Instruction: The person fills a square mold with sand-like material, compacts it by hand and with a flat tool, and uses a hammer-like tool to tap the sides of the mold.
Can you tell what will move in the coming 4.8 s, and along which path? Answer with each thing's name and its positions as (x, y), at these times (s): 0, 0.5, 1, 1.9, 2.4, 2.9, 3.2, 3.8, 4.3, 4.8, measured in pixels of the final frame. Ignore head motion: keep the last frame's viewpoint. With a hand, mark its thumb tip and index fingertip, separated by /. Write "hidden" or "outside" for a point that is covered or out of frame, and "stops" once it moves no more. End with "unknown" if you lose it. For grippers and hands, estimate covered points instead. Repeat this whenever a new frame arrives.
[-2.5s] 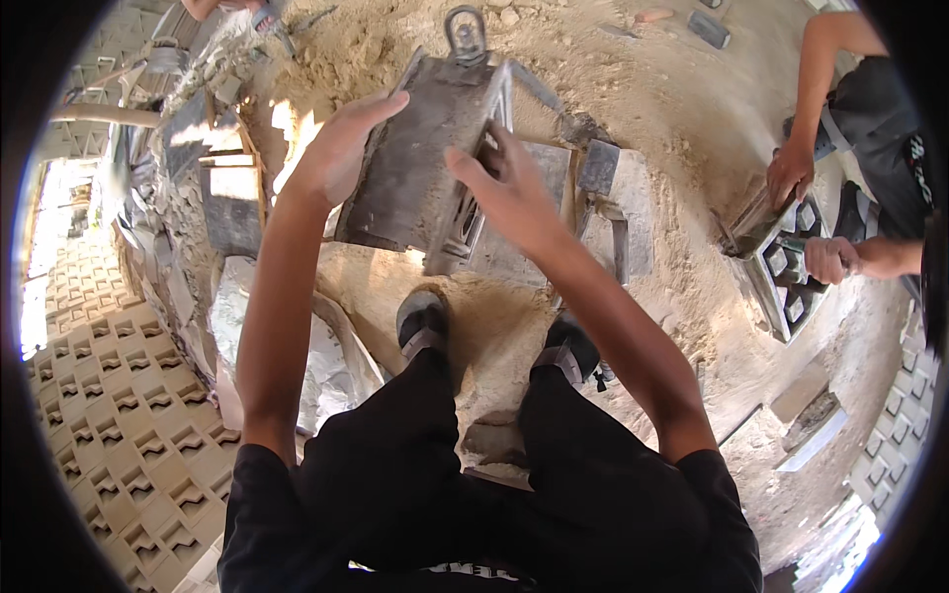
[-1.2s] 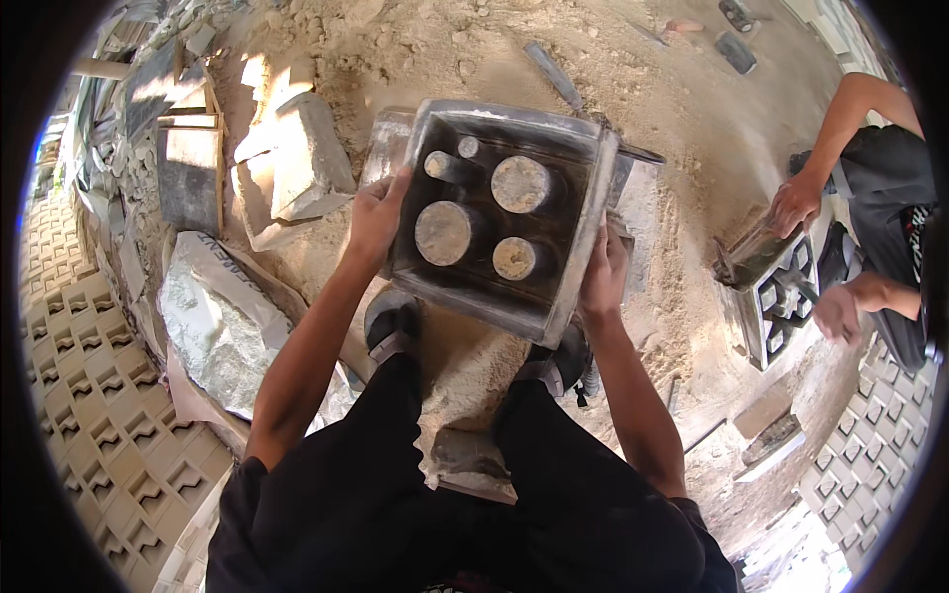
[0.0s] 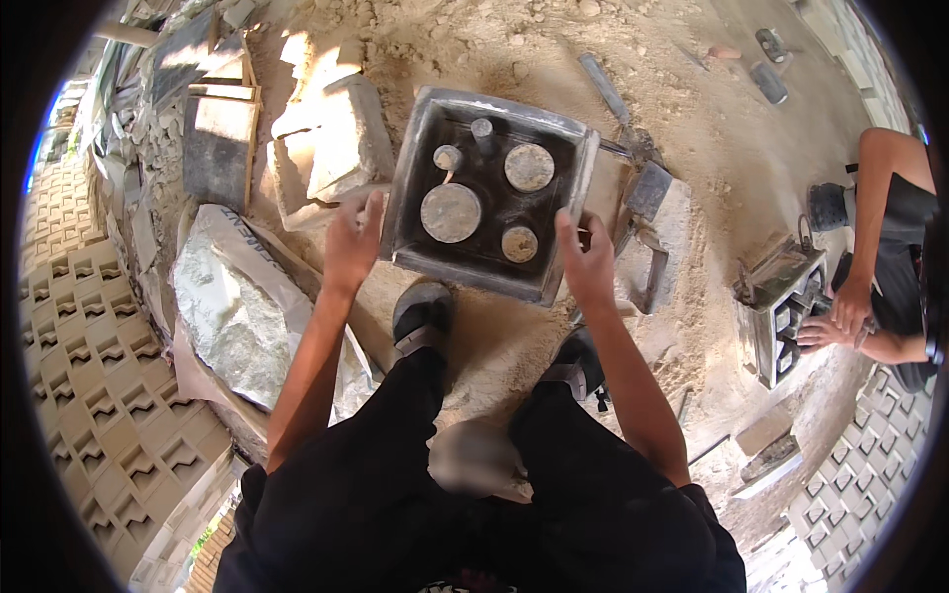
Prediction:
square metal mold with round pegs: (489, 193) (507, 194) (531, 199) (499, 191) stops
left hand: (378, 195)/(369, 202) (413, 187)/(417, 197) (425, 198)/(435, 212) (441, 172)/(426, 139) (470, 160)/(464, 128) (493, 154)/(485, 128) (487, 158)/(482, 135) (485, 164)/(480, 139) (357, 153)/(354, 138) unknown
right hand: (563, 217)/(569, 222) (573, 234)/(582, 225) (598, 227)/(604, 217) (561, 187)/(583, 131) (547, 179)/(539, 132) (521, 175)/(549, 140) (512, 147)/(543, 145) (544, 142)/(548, 134) (646, 154)/(668, 198) unknown

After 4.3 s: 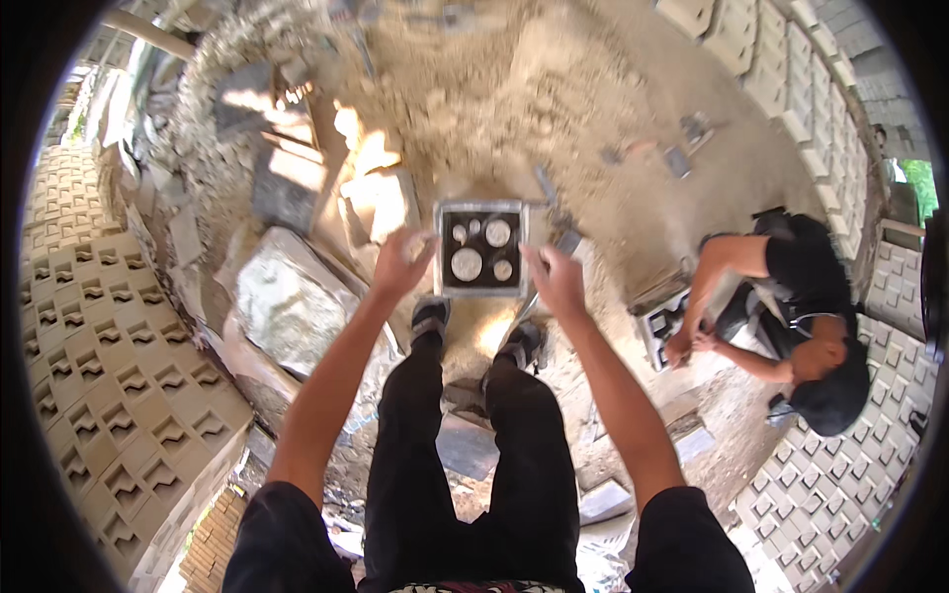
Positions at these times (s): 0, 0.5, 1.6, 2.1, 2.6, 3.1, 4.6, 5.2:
flat rectangular trowel: (539, 278) (539, 278) (539, 278) (539, 278) (539, 278) (539, 278) (539, 278) (586, 248)
left hand: (434, 246)/(431, 237) outside/(161, 547) unknown
right hand: (528, 253)/(540, 264) (718, 525)/(716, 488) unknown

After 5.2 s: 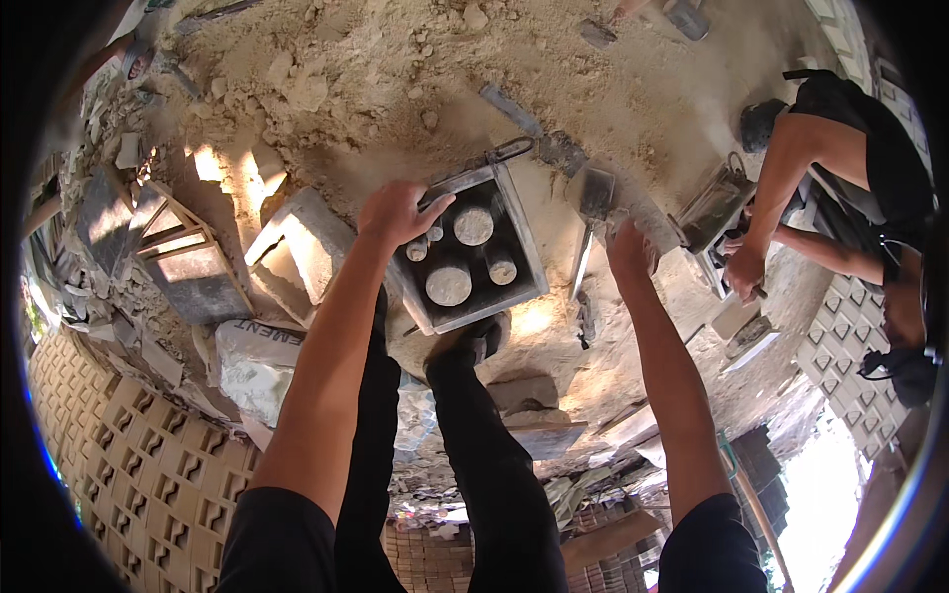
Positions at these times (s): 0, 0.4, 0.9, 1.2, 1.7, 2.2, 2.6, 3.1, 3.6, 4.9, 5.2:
flat rectangular trowel: (629, 219) (677, 205) (563, 93) (523, 61) (503, 39) (576, 110) (573, 202) (588, 214) (587, 241) (591, 248) (580, 248)
left hand: (453, 201)/(416, 208) (453, 198)/(423, 199) (451, 200)/(422, 199) (453, 208)/(423, 205) (446, 203)/(421, 194) (443, 171)/(436, 152) (492, 214)/(498, 158) (506, 216)/(531, 205) (502, 227)/(513, 215) (431, 264)/(427, 253) (442, 264)/(427, 252)
right hand: (606, 227)/(625, 228) (661, 202)/(677, 207) (549, 99)/(571, 100) (492, 53)/(522, 57) (485, 32)/(510, 37) (563, 105)/(586, 89) (580, 217)/(599, 194) (590, 224)/(611, 211) (595, 253)/(596, 253) (602, 269)/(617, 260) (591, 270)/(608, 265)

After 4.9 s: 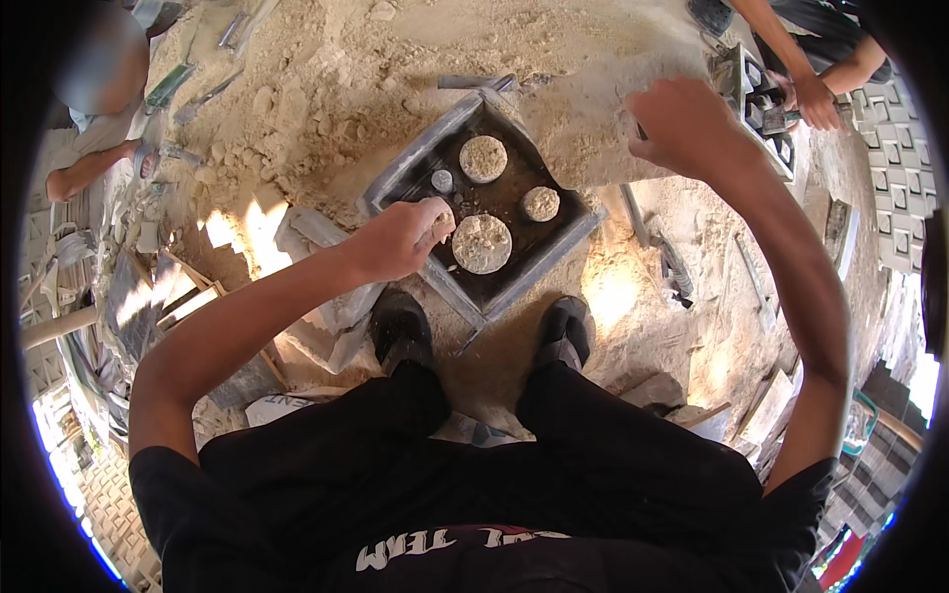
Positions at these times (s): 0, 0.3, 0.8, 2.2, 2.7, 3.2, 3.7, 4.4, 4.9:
flat rectangular trowel: (615, 122) (605, 131) (612, 127) (448, 56) (478, 34) (484, 118) (484, 153) (512, 152) (565, 164)
left hand: (450, 229)/(443, 224) (462, 223)/(441, 218) (458, 209)/(450, 204) (448, 150)/(432, 137) (448, 141)/(436, 139) (353, 131)/(381, 136) (385, 164)/(404, 176) (408, 155)/(414, 164) (450, 206)/(433, 181)
right hand: (641, 138)/(649, 120) (631, 150)/(646, 135) (637, 145)/(650, 128) (432, 72)/(444, 58) (471, 39)/(487, 27) (509, 125)/(523, 101) (498, 175)/(504, 180) (538, 156)/(540, 140) (577, 174)/(578, 169)

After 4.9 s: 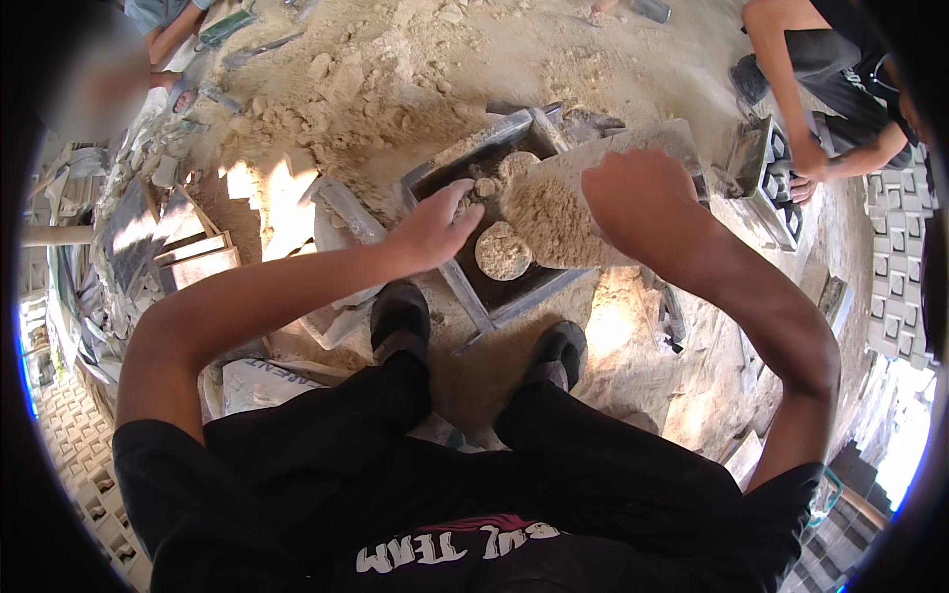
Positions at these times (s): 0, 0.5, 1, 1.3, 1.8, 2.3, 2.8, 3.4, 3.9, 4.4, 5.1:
flat rectangular trowel: (601, 193) (644, 198) (647, 148) (635, 109) (603, 112) (603, 73) (569, 69) (479, 61) (515, 28) (604, 164) (595, 104)
left hand: (481, 210)/(468, 184) (473, 328)/(506, 294) (517, 289)/(542, 243) (512, 289)/(542, 238) (495, 249)/(499, 225) (460, 161)/(460, 148) (482, 200)/(485, 188) (427, 135)/(430, 123) (430, 153)/(433, 141) (485, 257)/(509, 212) (520, 296)/(561, 260)
right hand: (609, 204)/(611, 200) (640, 220)/(632, 218) (643, 164)/(660, 157) (639, 128)/(660, 125) (616, 124)/(644, 123) (605, 75)/(640, 93) (580, 87)/(606, 94) (478, 76)/(494, 67) (534, 43)/(548, 35) (596, 184)/(604, 179) (613, 116)/(612, 105)

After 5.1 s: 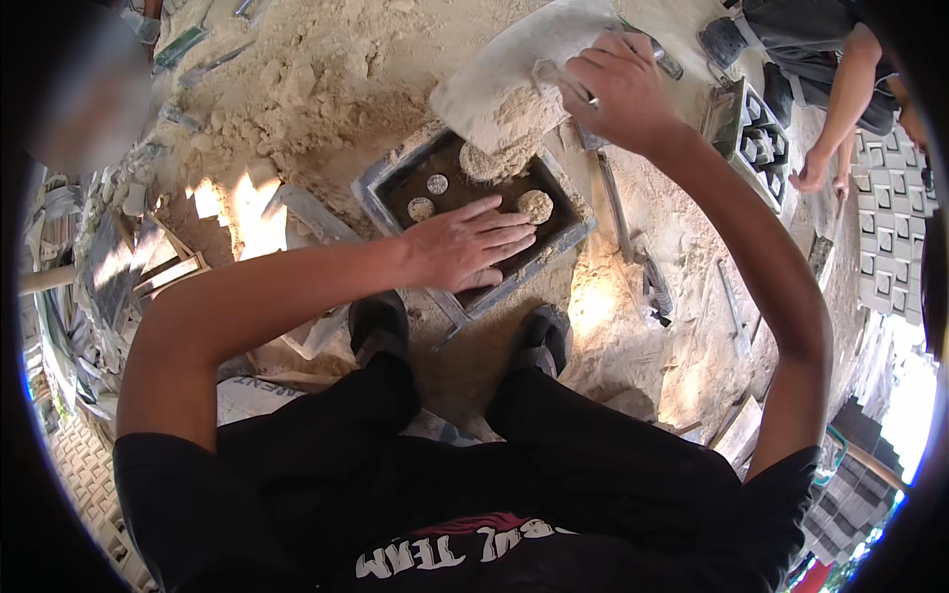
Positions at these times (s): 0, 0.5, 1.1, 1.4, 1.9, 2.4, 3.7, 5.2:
flat rectangular trowel: (534, 74) (612, 89) (606, 92) (622, 71) (596, 57) stops
hammer-like metal tamper: (605, 170) (605, 170) (605, 170) (605, 170) (605, 170) (610, 164) (512, 118) (548, 72)
left hand: (494, 285)/(532, 243) (537, 251)/(558, 195) (488, 191)/(513, 141) (484, 226)/(500, 187) (462, 205)/(479, 176) (451, 152)/(463, 102) (448, 153)/(460, 107) (471, 166)/(479, 130)
right hand: (573, 88)/(571, 78) (624, 105)/(630, 96) (613, 99)/(629, 107) (607, 72)/(630, 93) (590, 144)/(608, 142) (605, 175)/(604, 161) (636, 3)/(651, 87) (512, 11)/(523, 70)

